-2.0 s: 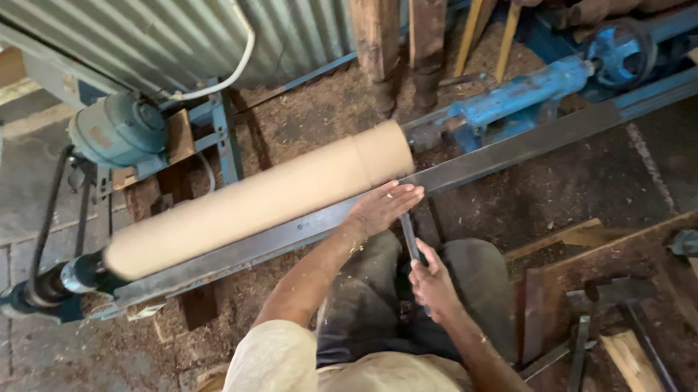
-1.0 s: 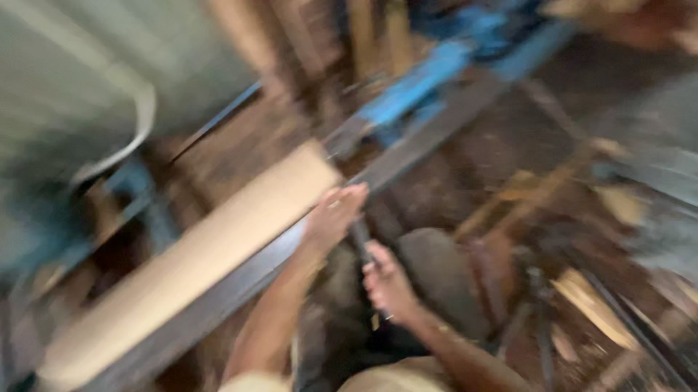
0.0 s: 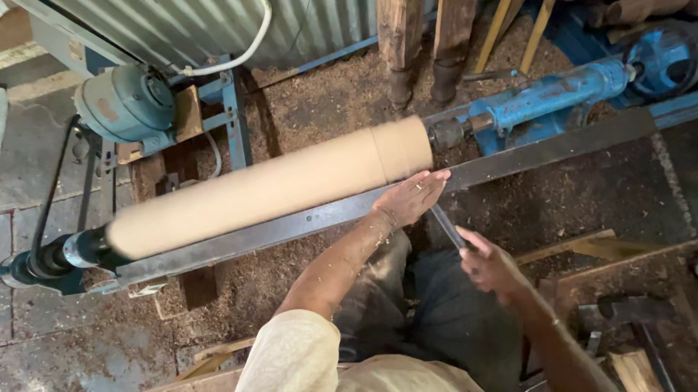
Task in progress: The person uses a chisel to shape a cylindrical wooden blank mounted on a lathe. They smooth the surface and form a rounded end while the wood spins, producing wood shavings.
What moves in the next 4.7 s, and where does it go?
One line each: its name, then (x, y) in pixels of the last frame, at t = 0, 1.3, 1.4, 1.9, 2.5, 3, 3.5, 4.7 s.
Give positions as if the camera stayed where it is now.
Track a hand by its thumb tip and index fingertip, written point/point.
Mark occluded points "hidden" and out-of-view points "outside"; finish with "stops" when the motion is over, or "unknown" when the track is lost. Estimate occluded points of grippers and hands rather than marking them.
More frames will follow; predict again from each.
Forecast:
metal turning chisel: (450, 230) (451, 234) (454, 231) (434, 237) (436, 239) (431, 236) (436, 235) (440, 234)
left hand: (425, 201)/(441, 181) (426, 203)/(439, 181) (427, 204)/(439, 181) (423, 206)/(440, 184) (417, 207)/(435, 185) (416, 206)/(430, 185) (410, 207)/(420, 187) (413, 207)/(420, 185)
right hand: (462, 252)/(455, 232) (461, 259)/(457, 235) (466, 256)/(457, 232) (433, 261)/(437, 239) (441, 262)/(439, 240) (431, 261)/(433, 240) (447, 252)/(439, 235) (451, 254)/(443, 233)

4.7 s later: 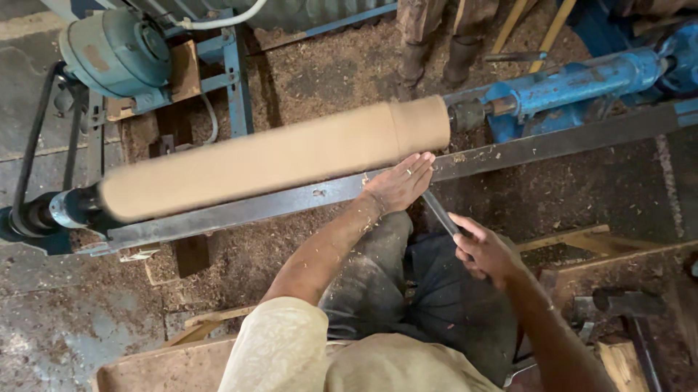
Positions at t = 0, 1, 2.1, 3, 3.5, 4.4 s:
metal turning chisel: (445, 219) (492, 215) (440, 214) (423, 222) (437, 218) (438, 213)
left hand: (419, 189)/(428, 167) (437, 245)/(458, 223) (413, 192)/(428, 174) (412, 194)/(429, 175) (414, 193)/(427, 174) (413, 188)/(425, 170)
right hand: (455, 240)/(448, 218) (493, 228)/(508, 211) (450, 235)/(442, 217) (419, 245)/(425, 222) (443, 240)/(439, 217) (447, 236)/(441, 214)

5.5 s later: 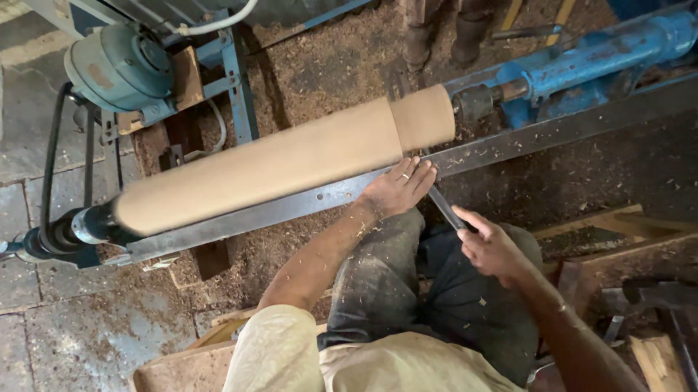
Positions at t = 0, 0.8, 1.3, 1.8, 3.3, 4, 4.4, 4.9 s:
metal turning chisel: (449, 213) (429, 226) (444, 222) (456, 215) (463, 228) (466, 208) (468, 203) (469, 202)
left hand: (418, 190)/(431, 168) (420, 194)/(439, 173) (427, 196)/(442, 172) (429, 191)/(438, 168) (441, 195)/(464, 172) (443, 179)/(461, 158) (445, 179)/(454, 158) (444, 179)/(451, 156)
right hand: (459, 234)/(451, 209) (426, 248)/(432, 224) (445, 249)/(449, 222) (466, 240)/(463, 213) (465, 242)/(460, 231) (469, 230)/(469, 206) (474, 231)/(470, 208) (478, 223)/(473, 200)

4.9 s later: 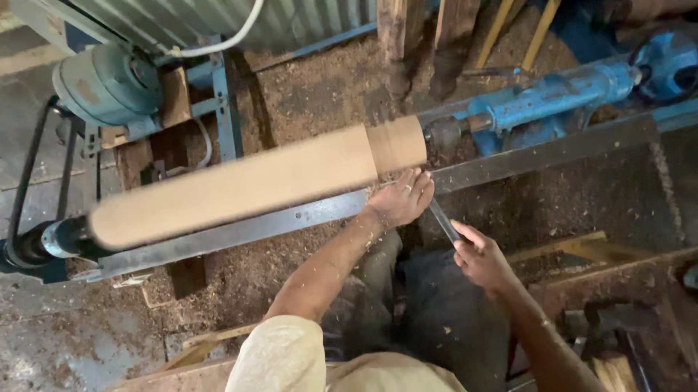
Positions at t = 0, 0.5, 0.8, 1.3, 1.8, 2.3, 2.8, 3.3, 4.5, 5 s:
metal turning chisel: (446, 224) (431, 228) (436, 227) (449, 221) (435, 230) (429, 230) (442, 227) (421, 231) (430, 230) (422, 230)
right hand: (454, 244)/(450, 222) (429, 251)/(434, 230) (436, 251)/(440, 230) (458, 240)/(451, 215) (436, 252)/(439, 230) (430, 255)/(433, 234) (452, 248)/(444, 224) (419, 254)/(426, 233) (436, 253)/(436, 232) (419, 247)/(425, 228)

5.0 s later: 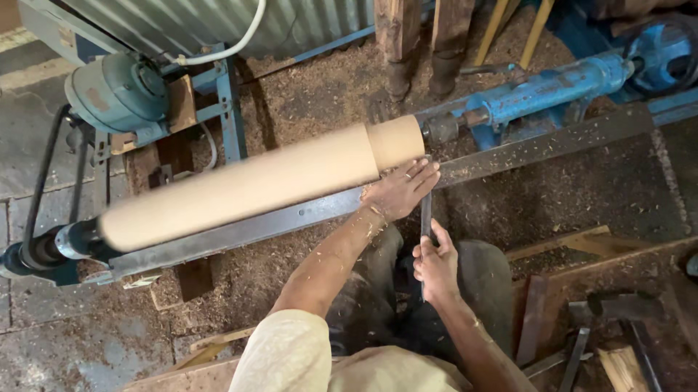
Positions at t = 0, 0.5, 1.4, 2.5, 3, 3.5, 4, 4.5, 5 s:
metal turning chisel: (425, 223) (431, 220) (430, 218) (444, 209) (528, 187) (464, 215) (462, 203) (450, 206) (446, 209)
left hand: (419, 195)/(435, 173) (432, 188)/(445, 174) (423, 188)/(432, 170) (416, 190)/(418, 175) (432, 272)/(471, 252) (424, 233)/(444, 212) (433, 186)/(445, 168) stops
right hand: (423, 241)/(428, 222) (438, 239)/(433, 232) (438, 233)/(431, 233) (458, 229)/(450, 210) (513, 221)/(521, 204) (464, 236)/(464, 221) (473, 223)/(467, 206) (456, 229)/(454, 211) (451, 230)/(452, 212)

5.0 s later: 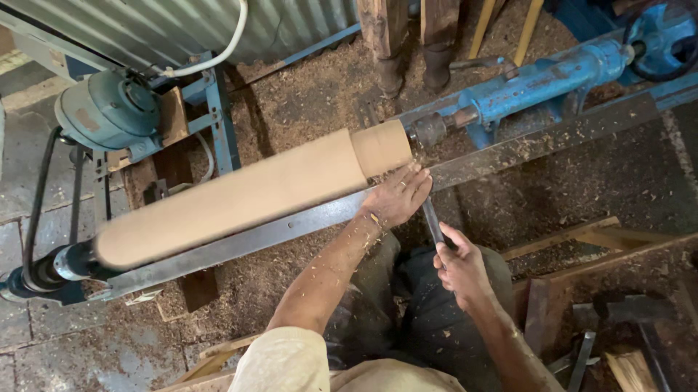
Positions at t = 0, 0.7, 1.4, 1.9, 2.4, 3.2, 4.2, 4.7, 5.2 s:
right hand: (438, 247)/(441, 225) (432, 243)/(434, 223) (424, 239)/(426, 220) (449, 244)/(450, 222) (449, 241)/(447, 220) (432, 241)/(433, 222) (424, 237)/(426, 217) (425, 236)/(427, 216) (435, 243)/(436, 221)

